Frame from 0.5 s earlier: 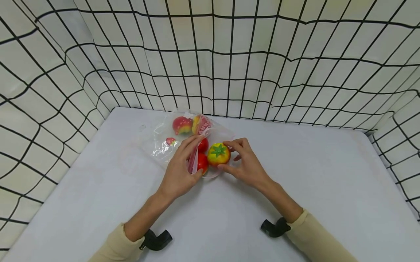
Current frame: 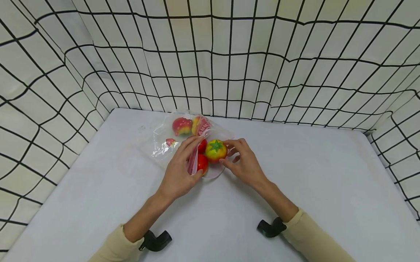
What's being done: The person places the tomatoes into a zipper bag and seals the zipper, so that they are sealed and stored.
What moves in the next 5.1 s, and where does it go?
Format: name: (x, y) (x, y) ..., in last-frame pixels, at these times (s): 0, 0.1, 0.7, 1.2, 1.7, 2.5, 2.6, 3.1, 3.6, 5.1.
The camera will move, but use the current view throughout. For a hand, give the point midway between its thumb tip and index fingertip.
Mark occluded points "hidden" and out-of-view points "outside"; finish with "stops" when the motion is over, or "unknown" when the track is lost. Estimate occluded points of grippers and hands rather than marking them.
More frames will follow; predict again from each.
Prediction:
clear zipper bag: (187, 144) (187, 144) (187, 144) (187, 145) (189, 147) (192, 149) (193, 149) (196, 147) (200, 146) (204, 142)
yellow-red tomato with green stem: (216, 151) (215, 150) (213, 147) (213, 148) (213, 148) (220, 149) (221, 149) (223, 144) (226, 142) (230, 138)
red tomato: (199, 164) (199, 164) (199, 164) (201, 165) (204, 167) (210, 170) (212, 169) (215, 161) (219, 160) (222, 155)
red tomato with yellow patch: (182, 127) (182, 127) (182, 127) (182, 127) (182, 127) (187, 131) (188, 131) (192, 128) (195, 128) (197, 126)
yellow-red tomato: (201, 126) (201, 126) (201, 126) (201, 126) (201, 126) (207, 131) (207, 131) (211, 129) (214, 128) (216, 124)
left hand: (197, 155) (197, 155) (199, 156) (200, 157) (205, 165) (210, 173) (209, 174) (204, 181) (206, 182) (211, 176)
right hand: (214, 153) (214, 153) (212, 154) (215, 154) (228, 139) (230, 139) (230, 140) (234, 140) (238, 139) (229, 156)

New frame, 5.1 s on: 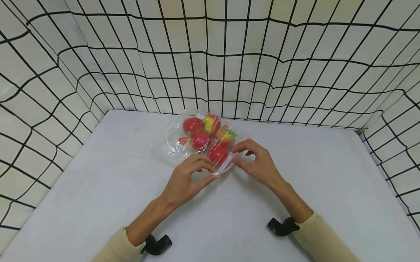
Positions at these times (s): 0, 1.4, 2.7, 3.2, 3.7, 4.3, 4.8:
right hand: (225, 156) (213, 171) (209, 175) (210, 174) (214, 172) (216, 171) (217, 170)

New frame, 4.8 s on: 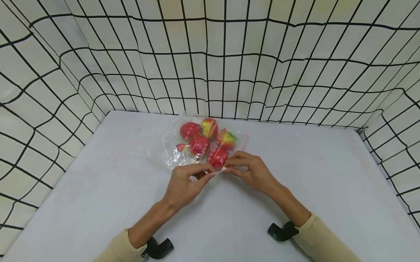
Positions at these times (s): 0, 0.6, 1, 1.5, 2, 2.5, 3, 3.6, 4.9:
left hand: (207, 174) (208, 174) (208, 176) (208, 177) (209, 177) (210, 177) (210, 178) (210, 179) (212, 181)
right hand: (217, 170) (218, 168) (219, 167) (221, 166) (223, 163) (225, 161) (226, 159) (227, 157) (231, 153)

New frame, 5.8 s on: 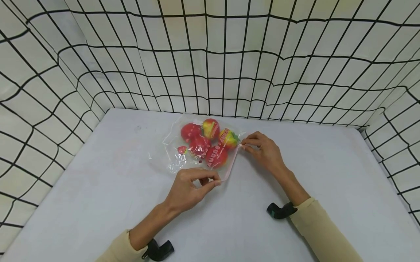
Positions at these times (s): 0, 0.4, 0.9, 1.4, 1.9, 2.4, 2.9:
left hand: (213, 181) (213, 182) (214, 183) (214, 184) (215, 184) (216, 185) (222, 185)
right hand: (234, 147) (235, 145) (238, 141) (239, 140) (241, 137) (244, 135) (246, 133)

